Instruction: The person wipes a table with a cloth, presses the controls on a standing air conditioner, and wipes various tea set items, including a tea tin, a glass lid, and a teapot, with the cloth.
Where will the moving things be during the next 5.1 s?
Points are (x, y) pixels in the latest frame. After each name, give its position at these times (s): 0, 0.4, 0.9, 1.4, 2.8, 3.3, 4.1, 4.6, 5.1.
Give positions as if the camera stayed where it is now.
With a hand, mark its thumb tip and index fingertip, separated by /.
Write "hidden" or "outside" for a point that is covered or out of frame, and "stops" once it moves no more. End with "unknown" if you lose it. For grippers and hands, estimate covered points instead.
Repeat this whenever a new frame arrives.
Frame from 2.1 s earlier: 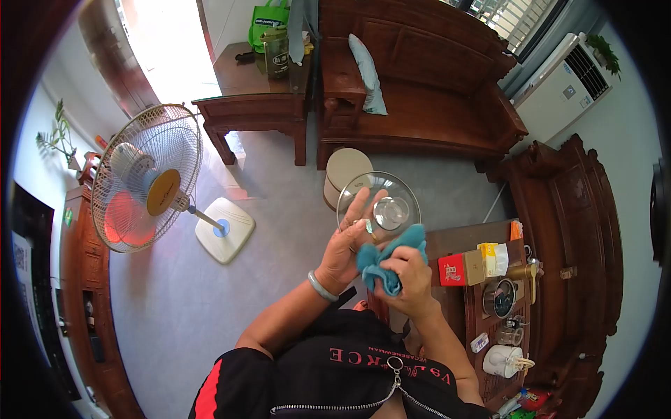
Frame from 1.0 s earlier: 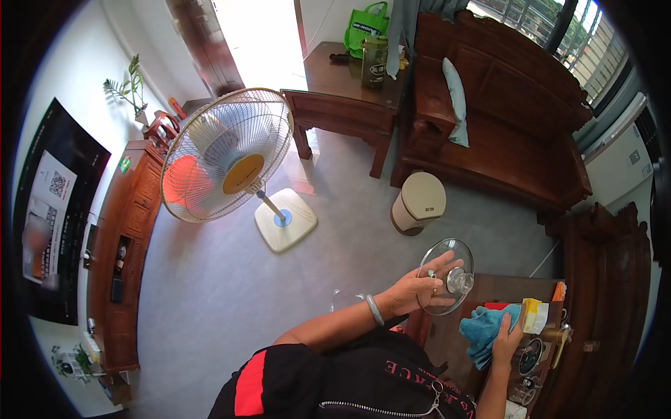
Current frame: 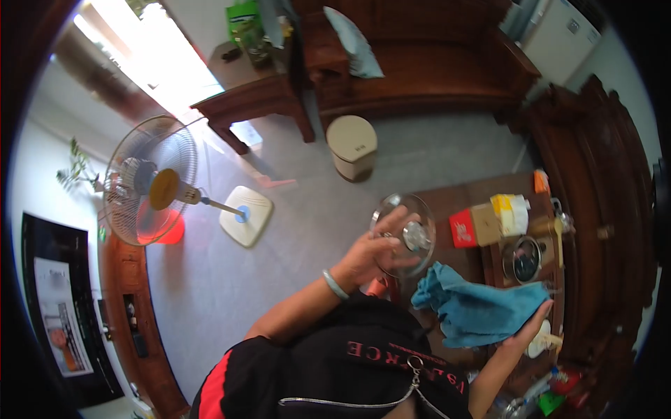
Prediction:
glass pot lid: (404, 235) (412, 250) (414, 253) (427, 241) (436, 279) (427, 254) (443, 225) (457, 261) (526, 261)
blue cleaning cloth: (477, 308) (467, 298) (444, 269) (454, 272) (447, 258) (459, 280) (449, 291) stops
left hand: (398, 242)/(407, 208) (414, 257)/(419, 226) (423, 258)/(425, 234) (432, 251)/(436, 220) (436, 297)/(450, 266) (421, 259)/(427, 229) (436, 226)/(441, 200) (464, 268)/(467, 247) (387, 272)/(387, 266)
right hand: (549, 301)/(532, 287) (482, 279)/(467, 280) (430, 276)/(432, 264) (489, 260)/(472, 249) (455, 257)/(454, 249) (494, 263)/(490, 253) (473, 289)/(473, 281) (469, 275)/(478, 262) (533, 262)/(538, 258)

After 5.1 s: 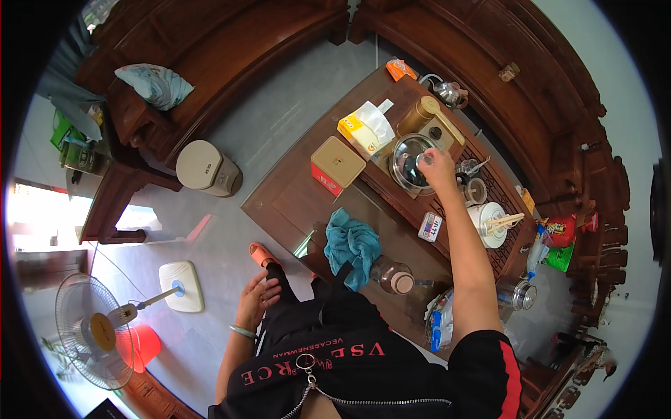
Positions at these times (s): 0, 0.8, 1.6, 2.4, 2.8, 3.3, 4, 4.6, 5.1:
blue cleaning cloth: (351, 246) (351, 246) (352, 242) (290, 282) (261, 310) (245, 322) (259, 322) (321, 303) (376, 264)
clear bottle with beige cap: (392, 275) (392, 275) (392, 275) (392, 275) (392, 275) (342, 256) (298, 213) stops
small labeled plastic box: (430, 226) (430, 226) (430, 226) (430, 226) (430, 226) (430, 226) (430, 226) (426, 220) (375, 241)
left hand: (264, 282)/(266, 273) (272, 299)/(275, 285) (266, 296)/(275, 287) (274, 274)/(286, 272) (254, 308)/(263, 297) (241, 325)/(244, 312) (247, 314)/(251, 308) (311, 300)/(309, 293) (350, 241)/(356, 240)
right hand: (422, 161)/(426, 153) (424, 153)/(431, 143) (345, 264)/(342, 252) (291, 307)/(288, 294) (401, 303)/(409, 291) (346, 270)/(347, 245) (306, 247)/(306, 234) (420, 229)/(438, 214) (376, 256)/(392, 229)

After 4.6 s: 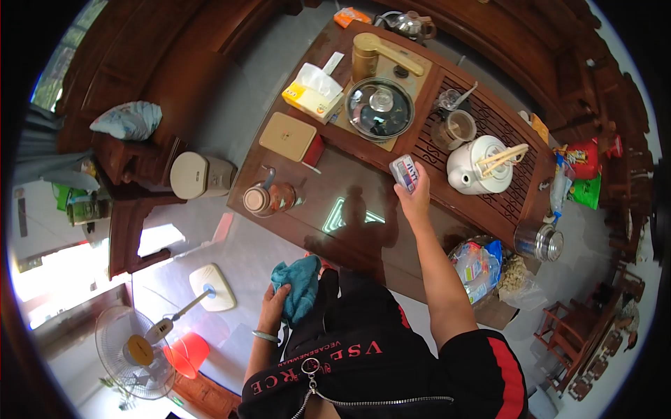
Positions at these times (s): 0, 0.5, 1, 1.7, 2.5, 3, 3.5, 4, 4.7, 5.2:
blue cleaning cloth: (298, 287) (342, 238) (332, 247) (328, 235) (267, 295) (230, 326) (230, 335) (245, 332) (243, 309) (217, 321)
small labeled plastic box: (406, 173) (330, 214) (312, 235) (253, 289) (235, 328) (252, 321) (239, 352) (212, 333) (215, 343) (206, 305)
left hand: (289, 285)/(290, 278) (303, 220)/(322, 214) (303, 236)/(316, 229) (236, 289)/(244, 261) (204, 319)/(226, 312) (230, 318)/(238, 304) (236, 348)/(194, 319) (211, 339)/(191, 325) (217, 347)/(201, 339) (197, 321)/(200, 302)
right hand: (399, 185)/(418, 164) (334, 232)/(341, 198) (334, 268)/(349, 214) (326, 244)/(312, 217) (247, 289)/(231, 284) (207, 323)/(207, 314) (212, 334)/(213, 324) (228, 316)/(215, 317) (227, 303)/(225, 295) (208, 338)/(202, 321)

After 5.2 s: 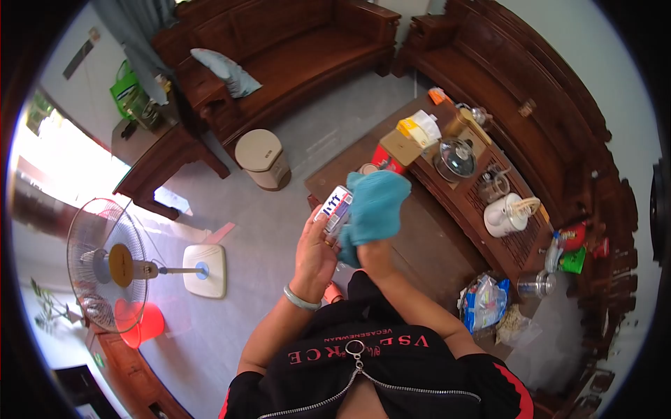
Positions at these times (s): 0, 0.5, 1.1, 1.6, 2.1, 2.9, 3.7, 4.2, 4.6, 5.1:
blue cleaning cloth: (374, 208) (409, 215) (443, 231) (443, 256) (441, 241) (436, 263) (438, 256) (446, 257) stops
small labeled plastic box: (334, 209) (384, 210) (427, 188) (402, 144) stops
left hand: (322, 216)/(325, 206) (380, 216)/(371, 202) (425, 187)/(416, 173) (400, 137)/(395, 127) (458, 173)/(461, 172) (492, 193)/(480, 193) (487, 195)/(475, 195) (484, 195)/(474, 196) (488, 192)/(477, 192) (487, 192)/(478, 191)
right hand: (355, 221)/(358, 202) (427, 195)/(396, 190) (453, 222)/(447, 221) (451, 247)/(446, 249) (445, 233)/(440, 233) (446, 261)/(441, 264) (446, 257)/(447, 256) (512, 243)/(503, 238) (520, 187)/(519, 182) (495, 181)/(500, 170)

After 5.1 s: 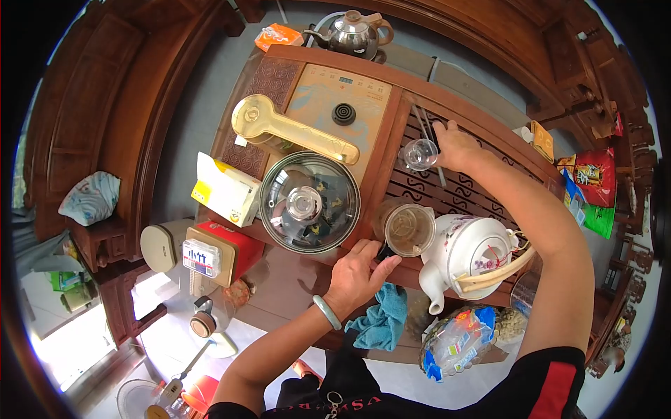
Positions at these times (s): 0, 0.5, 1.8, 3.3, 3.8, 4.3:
round black lid: (435, 132) (445, 150) (412, 236) (408, 227) (411, 231) (410, 235)
right hand: (431, 166)/(438, 129) (445, 175)/(447, 141) (425, 231)/(421, 206) (395, 258)/(424, 209) (417, 250)/(423, 208) (420, 263)/(389, 239)

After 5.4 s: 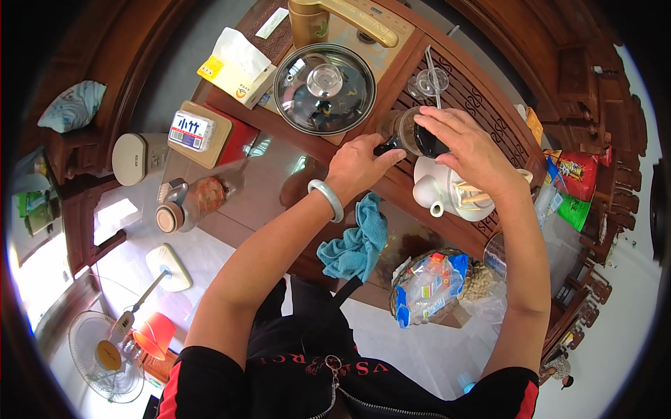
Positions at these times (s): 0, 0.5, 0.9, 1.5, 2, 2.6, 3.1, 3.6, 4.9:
blue cleaning cloth: (355, 242) (355, 242) (355, 242) (355, 242) (362, 247) (353, 286) (448, 334) (453, 333) (386, 280)
white ceramic teapot: (454, 186) (454, 186) (454, 186) (454, 186) (454, 186) (454, 186) (464, 187) (453, 228) (322, 237)
left hand: (402, 154)/(378, 149) (402, 156)/(379, 144) (400, 156)/(378, 141) (307, 276)/(307, 271) (286, 279)/(288, 272) (372, 267)/(372, 255) (521, 201)/(506, 182) (506, 251)/(494, 254) (332, 252)/(320, 239)
right hand: (443, 160)/(419, 118) (439, 160)/(414, 117) (436, 158)/(424, 109) (367, 273)/(371, 256) (351, 265)/(375, 245) (350, 314)/(348, 297) (468, 321)/(459, 306) (471, 314)/(464, 305) (387, 272)/(373, 262)

